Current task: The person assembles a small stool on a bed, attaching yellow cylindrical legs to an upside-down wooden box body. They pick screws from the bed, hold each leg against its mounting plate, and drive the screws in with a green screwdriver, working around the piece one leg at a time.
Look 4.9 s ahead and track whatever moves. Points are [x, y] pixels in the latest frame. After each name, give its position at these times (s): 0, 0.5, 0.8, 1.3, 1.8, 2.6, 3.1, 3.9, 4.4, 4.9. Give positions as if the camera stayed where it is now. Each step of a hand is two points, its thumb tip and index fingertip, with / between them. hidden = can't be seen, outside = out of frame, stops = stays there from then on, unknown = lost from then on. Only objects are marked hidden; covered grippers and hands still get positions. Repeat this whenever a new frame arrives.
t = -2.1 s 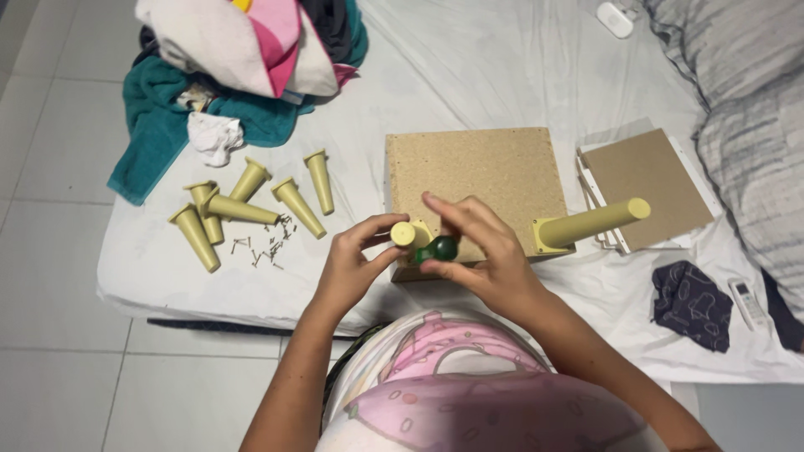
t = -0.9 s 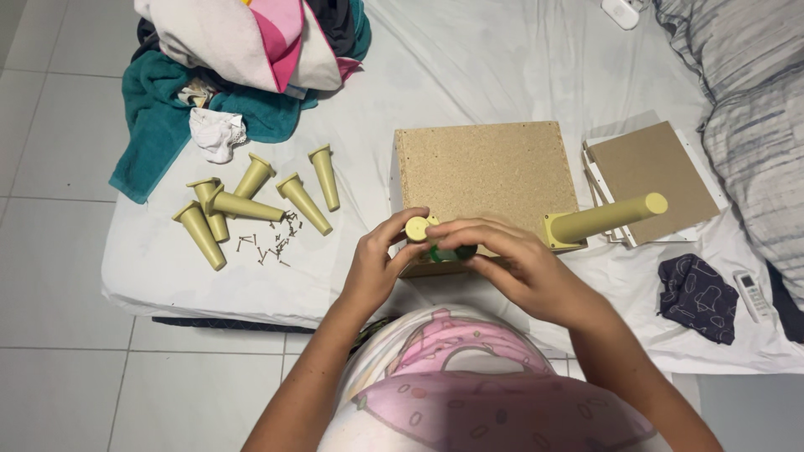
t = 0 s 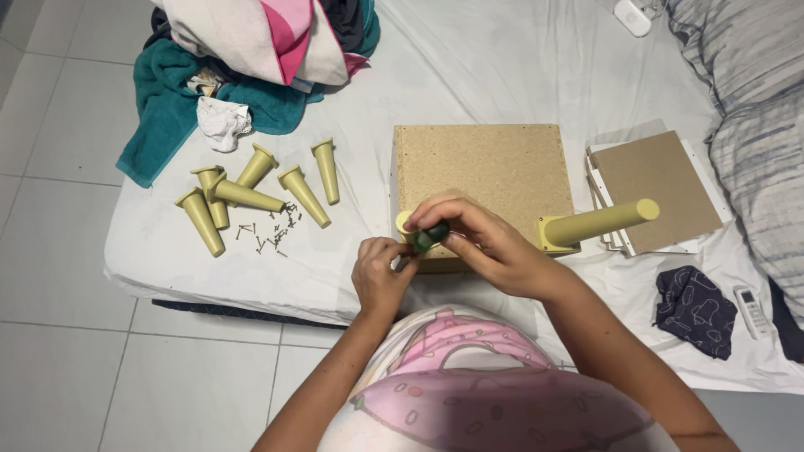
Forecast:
green screwdriver: [428, 236] [487, 221] [448, 232] hidden hidden [532, 185] [549, 193] [579, 207] [587, 201] [584, 210]
yellow tapered stool leg: [406, 223] [406, 223] [410, 221] [420, 222] [440, 210] [248, 219] [243, 147] [229, 153] stops
small dark screw: hidden [423, 248] [421, 243] [419, 233] [416, 223] hidden hidden hidden [521, 236] [516, 238]
left hand: [417, 257]/[410, 252] [413, 249]/[405, 250] [418, 255]/[407, 253] [423, 256]/[415, 244] [422, 229]/[412, 224] [252, 189]/[253, 189] [245, 147]/[239, 147] [369, 199]/[371, 191] [514, 241]/[521, 228] [502, 243]/[515, 232]
right hand: [444, 241]/[423, 227] [497, 230]/[489, 198] [422, 258]/[408, 202] [419, 242]/[412, 199] [436, 228]/[434, 191] [556, 180]/[584, 149] unknown

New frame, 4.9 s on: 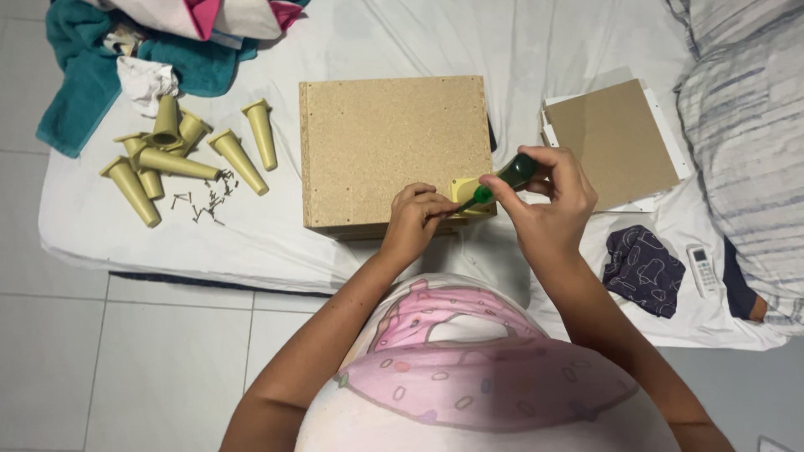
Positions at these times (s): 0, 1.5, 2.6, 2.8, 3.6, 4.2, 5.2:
green screwdriver: [498, 185] [496, 212] [482, 180] [494, 181] [502, 181] [500, 189] [497, 195]
left hand: [443, 216]/[455, 204] [502, 212]/[485, 192] [499, 174]/[463, 184] [509, 177]/[471, 178] [522, 185]/[494, 167] [503, 191]/[480, 181] [519, 211]/[490, 174]
right hand: [486, 176]/[521, 153] [518, 225]/[507, 213] [487, 202]/[501, 173] [480, 207]/[513, 173] [492, 197]/[504, 161] [507, 201]/[507, 160] [514, 196]/[503, 168]

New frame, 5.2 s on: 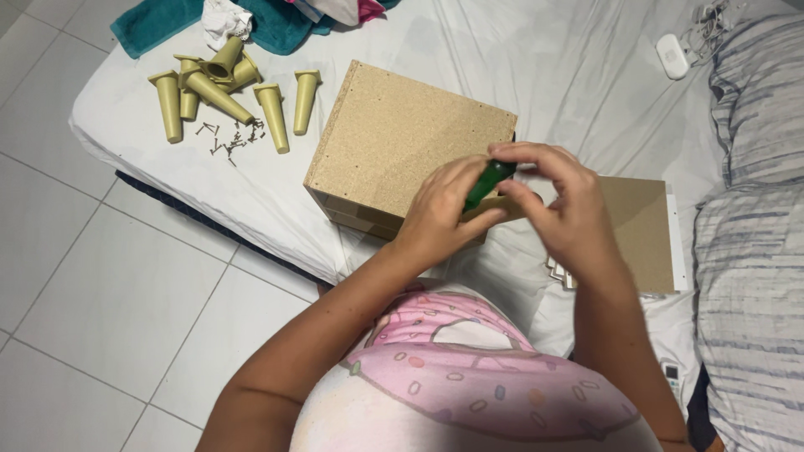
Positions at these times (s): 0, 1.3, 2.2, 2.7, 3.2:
green screwdriver: [486, 183] [489, 187] [549, 184] [528, 191] [511, 196]
left hand: [500, 213]/[487, 164] [485, 222]/[474, 181] [453, 229]/[450, 219] [232, 114]/[229, 113] [211, 111]/[205, 107]
right hand: [500, 185]/[499, 155] [487, 189]/[501, 156] [589, 180]/[624, 173] unknown

